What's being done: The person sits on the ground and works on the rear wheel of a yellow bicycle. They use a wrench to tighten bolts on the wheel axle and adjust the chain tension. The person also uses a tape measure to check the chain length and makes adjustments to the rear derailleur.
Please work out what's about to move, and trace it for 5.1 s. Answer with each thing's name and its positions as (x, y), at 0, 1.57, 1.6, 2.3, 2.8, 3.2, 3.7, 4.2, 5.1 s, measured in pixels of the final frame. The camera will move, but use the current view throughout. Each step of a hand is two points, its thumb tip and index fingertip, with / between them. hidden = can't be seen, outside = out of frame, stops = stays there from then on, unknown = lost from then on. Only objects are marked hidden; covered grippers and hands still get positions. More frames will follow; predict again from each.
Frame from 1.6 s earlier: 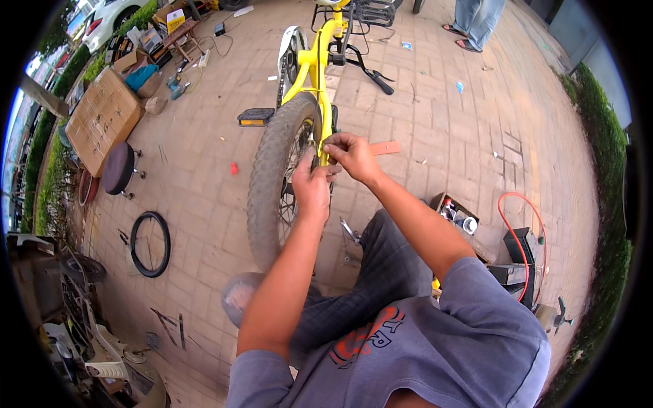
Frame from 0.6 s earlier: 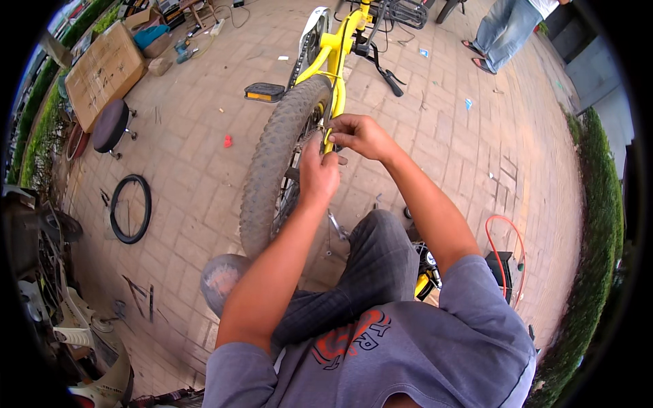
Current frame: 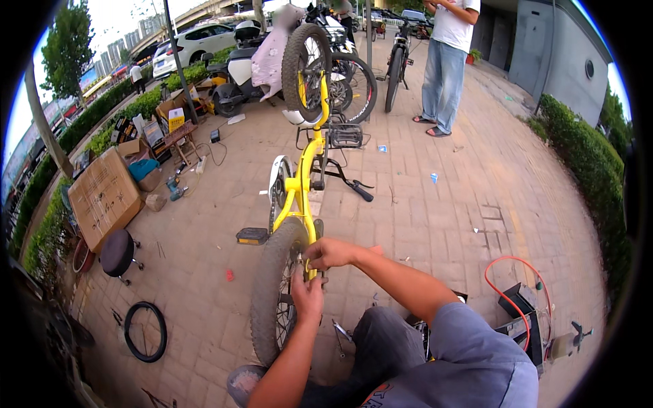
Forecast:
left hand: (316, 279)/(302, 264) (319, 276)/(310, 260) (319, 277)/(309, 261) (325, 273)/(309, 261) (323, 272)/(308, 262) (317, 275)/(310, 260) (327, 273)/(302, 263) (330, 274)/(302, 263) (305, 280)/(300, 263)

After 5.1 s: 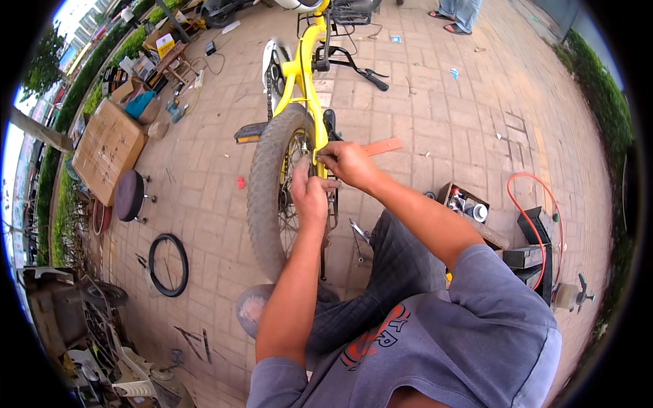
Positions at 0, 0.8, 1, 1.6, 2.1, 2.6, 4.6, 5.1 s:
left hand: (315, 176)/(309, 156) (319, 177)/(308, 154) (319, 177)/(309, 154) (317, 179)/(304, 156) (316, 178)/(304, 158) (317, 176)/(302, 156) (332, 179)/(313, 164) (340, 188)/(320, 171)
right hand: (323, 159)/(322, 155) (318, 152)/(321, 164) (316, 151)/(320, 165) stops

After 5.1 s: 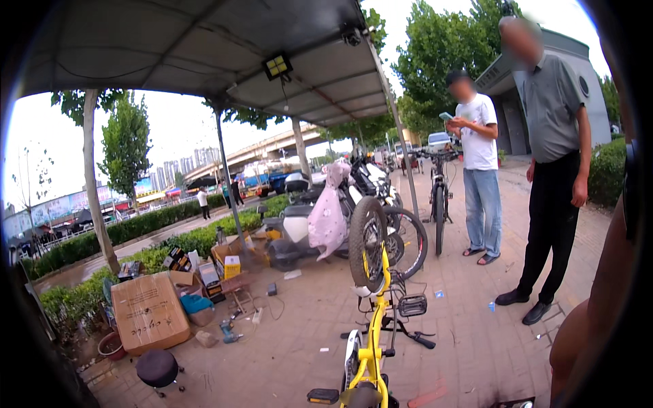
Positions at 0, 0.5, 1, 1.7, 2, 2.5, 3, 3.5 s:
right hand: (524, 291)/(540, 225) (501, 325)/(519, 258) unknown

